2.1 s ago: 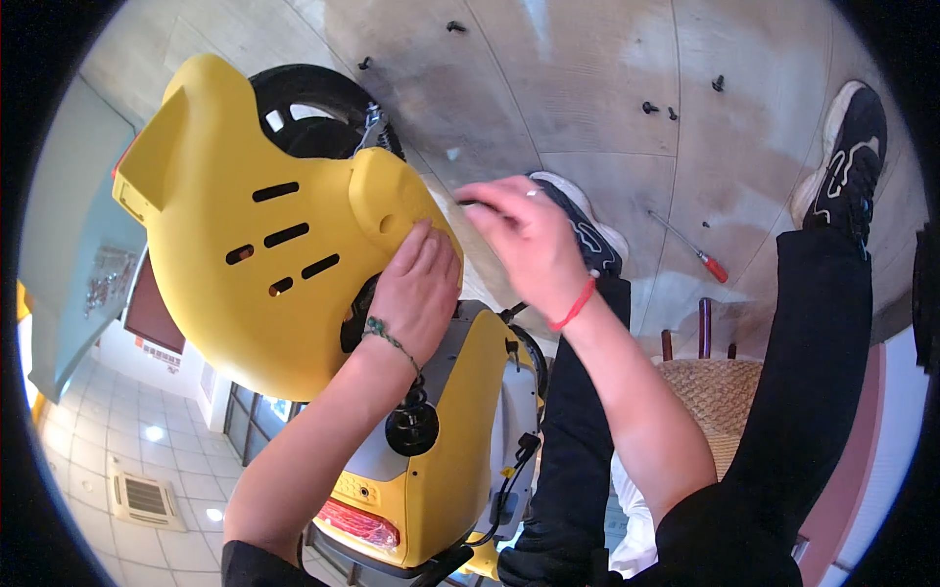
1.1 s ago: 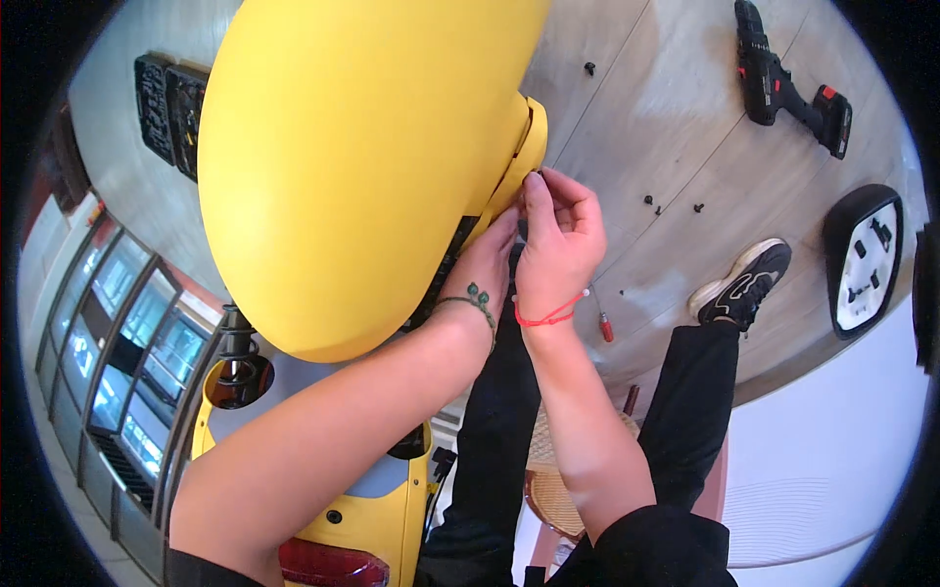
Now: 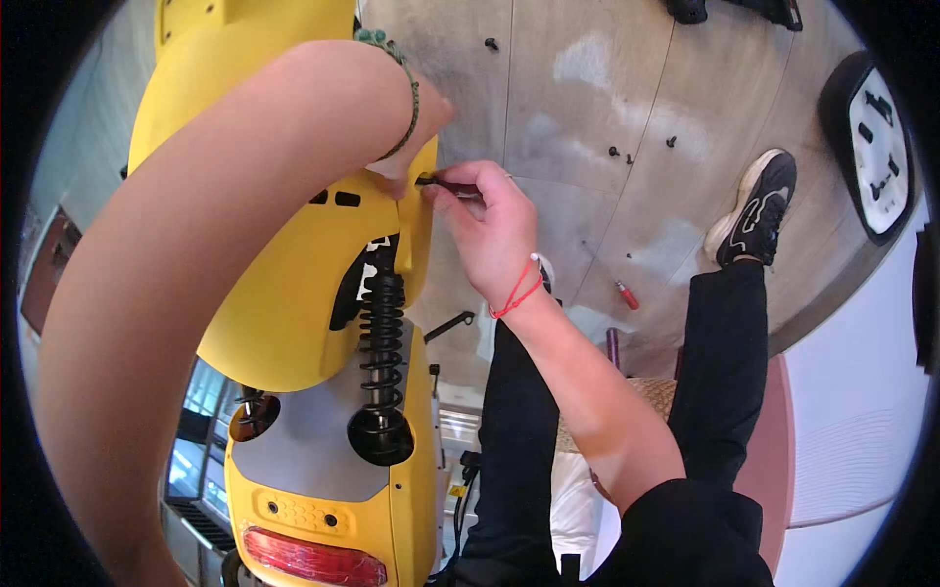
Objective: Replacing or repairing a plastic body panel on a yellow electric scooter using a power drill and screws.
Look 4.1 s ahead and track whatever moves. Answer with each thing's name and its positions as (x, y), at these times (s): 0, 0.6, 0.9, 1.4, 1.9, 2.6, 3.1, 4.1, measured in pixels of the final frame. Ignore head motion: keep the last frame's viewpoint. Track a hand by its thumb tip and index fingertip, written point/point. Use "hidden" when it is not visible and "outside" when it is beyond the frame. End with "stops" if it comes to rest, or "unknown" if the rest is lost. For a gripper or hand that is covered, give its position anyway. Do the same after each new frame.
small yellow plastic cover panel: (419, 213) (419, 217) (421, 215) (428, 192) (415, 204) (410, 164) (408, 169) (430, 180)
black screw: (429, 181) (409, 176) (409, 179) (404, 175) (389, 184) (380, 188) (389, 192) (503, 139)
left hand: (381, 181)/(408, 116) (386, 184)/(418, 123) (389, 173)/(417, 121) (382, 169)/(416, 124) (379, 174)/(436, 146) (381, 165)/(433, 153) (374, 190)/(436, 154) (383, 185)/(446, 150)
right hand: (438, 191)/(448, 178) (438, 187)/(446, 171) (439, 190)/(449, 172) (439, 185)/(445, 171) (431, 197)/(447, 181) (418, 195)/(430, 182) (416, 206)/(432, 187) (446, 206)/(453, 189)

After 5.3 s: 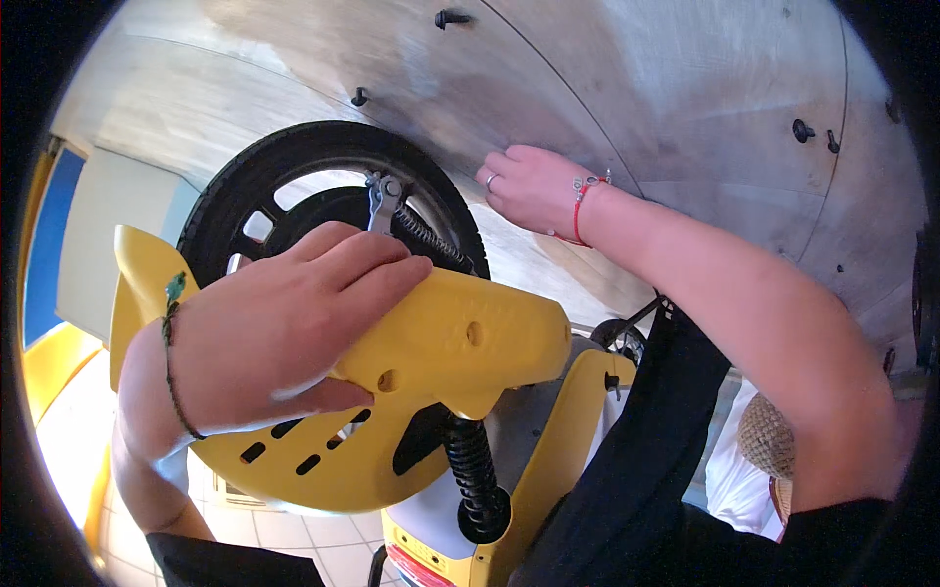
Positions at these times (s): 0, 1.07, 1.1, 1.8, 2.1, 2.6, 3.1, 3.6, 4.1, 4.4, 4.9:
small yellow plastic cover panel: (448, 338) (445, 344) (447, 344) (516, 235) (466, 310) (439, 341) (434, 340) (432, 345) (434, 343) stops
left hand: (349, 394)/(428, 265) (374, 386)/(447, 277) (376, 383)/(447, 274) (238, 291)/(226, 199) (265, 320)/(254, 236) (366, 388)/(380, 282) (368, 397)/(392, 283) (373, 412)/(431, 274) (380, 404)/(436, 270) (379, 398)/(440, 270) (384, 395)/(439, 272)
right hand: (518, 203)/(519, 198) (490, 386)/(482, 281) (490, 385)/(480, 281) (545, 327)/(537, 221) (505, 383)/(494, 284) (478, 396)/(468, 294) (477, 395)/(482, 284) (482, 398)/(492, 295) (478, 398)/(495, 301) (477, 401)/(497, 305) (476, 405)/(502, 311)

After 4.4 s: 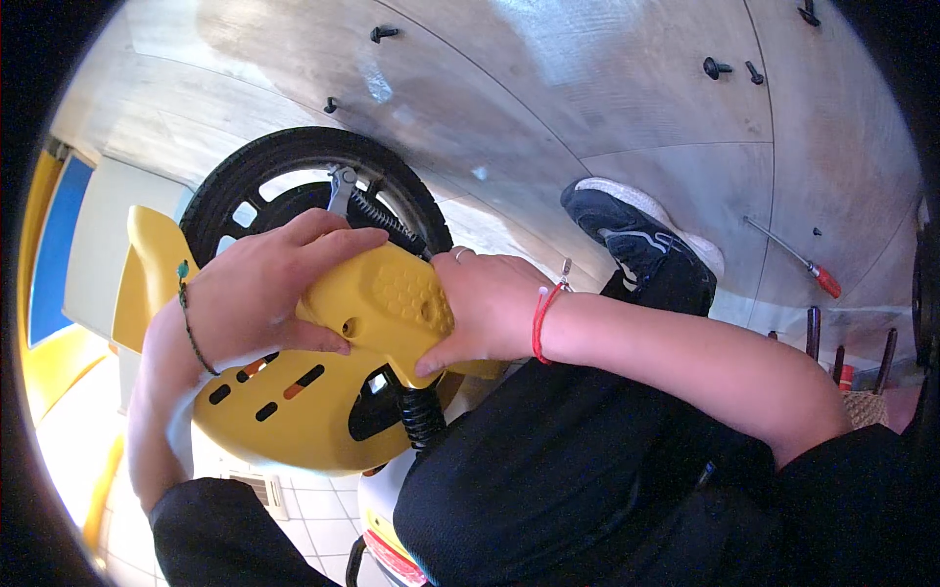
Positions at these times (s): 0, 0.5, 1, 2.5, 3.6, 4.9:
small yellow plastic cover panel: (385, 308) (389, 305) (391, 307) (391, 320) (357, 321) (384, 343)
black screw: hidden hidden hidden (417, 308) hidden (352, 327)
left hand: (332, 352)/(381, 236) (336, 349)/(383, 240) (345, 360)/(379, 241) (355, 357)/(398, 250) (359, 342)/(394, 252) (348, 346)/(397, 251)
right hand: (431, 369)/(453, 283) (429, 372)/(458, 288) (429, 374)/(457, 289) (425, 320)/(432, 296) (387, 346)/(374, 323) (382, 335)/(384, 322)

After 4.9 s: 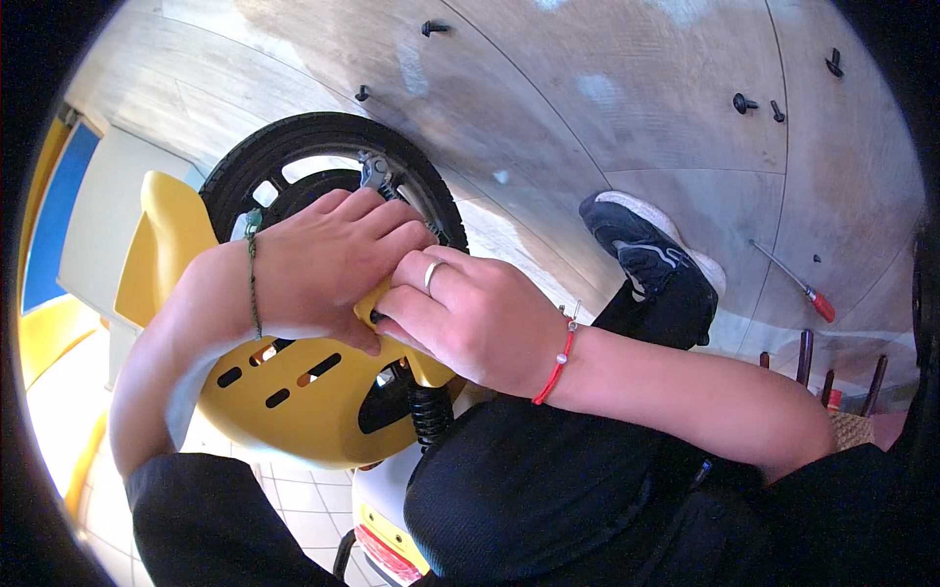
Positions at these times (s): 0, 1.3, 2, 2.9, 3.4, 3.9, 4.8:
small yellow plastic cover panel: (404, 335) (404, 333) (408, 339) (443, 355) (440, 350) (438, 350) (447, 333)
left hand: (366, 336)/(426, 244) (375, 337)/(423, 243) (378, 336)/(421, 247) stops

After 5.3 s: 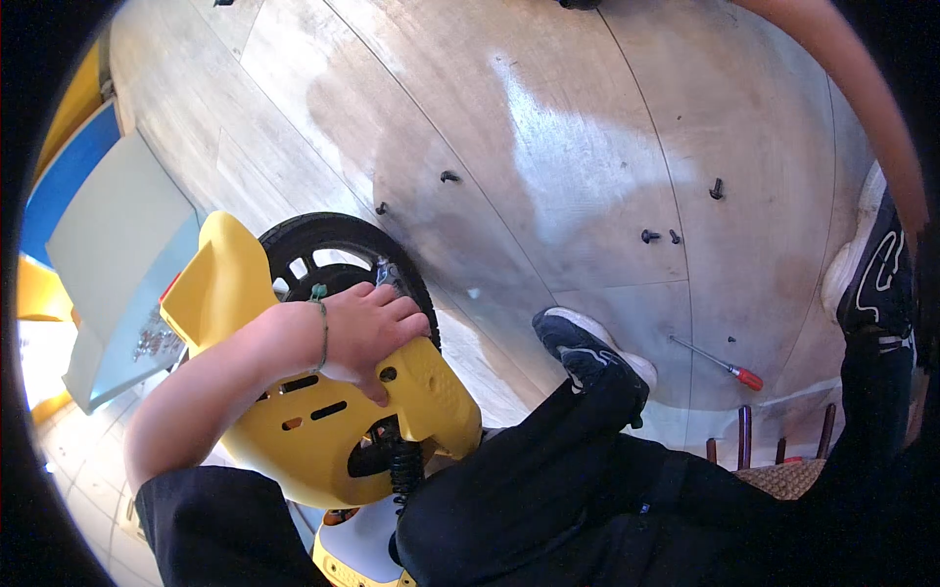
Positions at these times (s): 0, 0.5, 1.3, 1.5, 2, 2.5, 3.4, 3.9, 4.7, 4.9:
black and red cordless drill: (582, 4) (696, 234) (570, 324) (557, 362) (556, 358) (551, 356) (543, 367) (563, 371) (529, 364) (526, 364)
right hand: outside (672, 332)/(658, 262) (577, 391)/(558, 379) (570, 409)/(553, 386) (563, 407)/(550, 387) (560, 401)/(546, 382) (561, 411)/(549, 390) (565, 415)/(553, 391) (548, 408)/(529, 380) (544, 412)/(526, 383)

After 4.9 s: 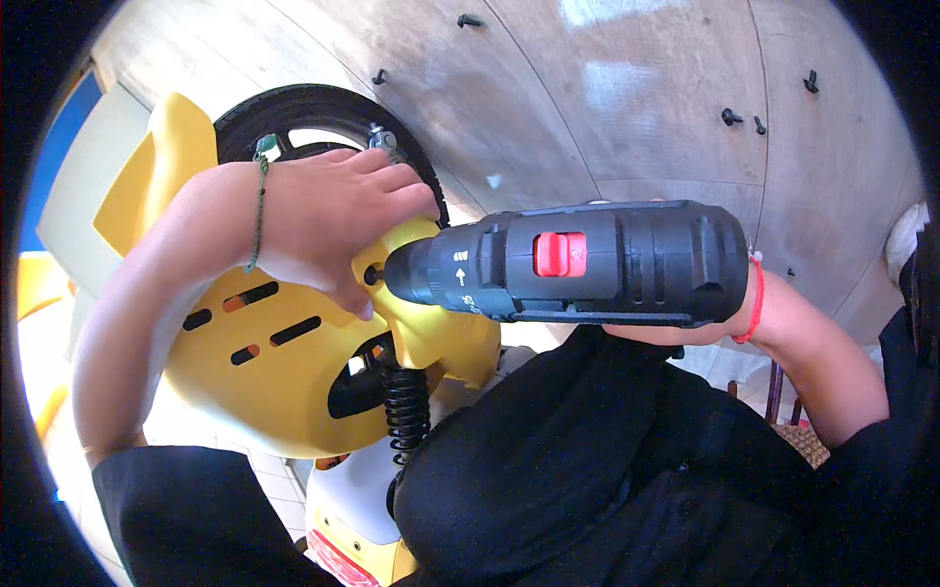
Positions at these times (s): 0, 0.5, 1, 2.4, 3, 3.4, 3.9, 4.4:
black and red cordless drill: (576, 267) (570, 263) (552, 253) hidden (877, 164) (882, 219) (879, 280) (869, 252)
black screw: (468, 21) (468, 21) (468, 21) hidden (708, 147) hidden hidden hidden
woven stool with wooden legs: (796, 443) (796, 443) (796, 443) (796, 443) (796, 443) (796, 443) (775, 449) (783, 451)
left hand: (356, 300)/(422, 216) (344, 306)/(428, 215) (348, 306)/(438, 215) (474, 34)/(450, 32) (679, 156)/(672, 140) (770, 355)/(769, 351) (759, 401)/(735, 400) (798, 380)/(781, 380)
right hand: (610, 336)/(592, 292) (601, 330)/(585, 289) (592, 317)/(578, 277) unknown

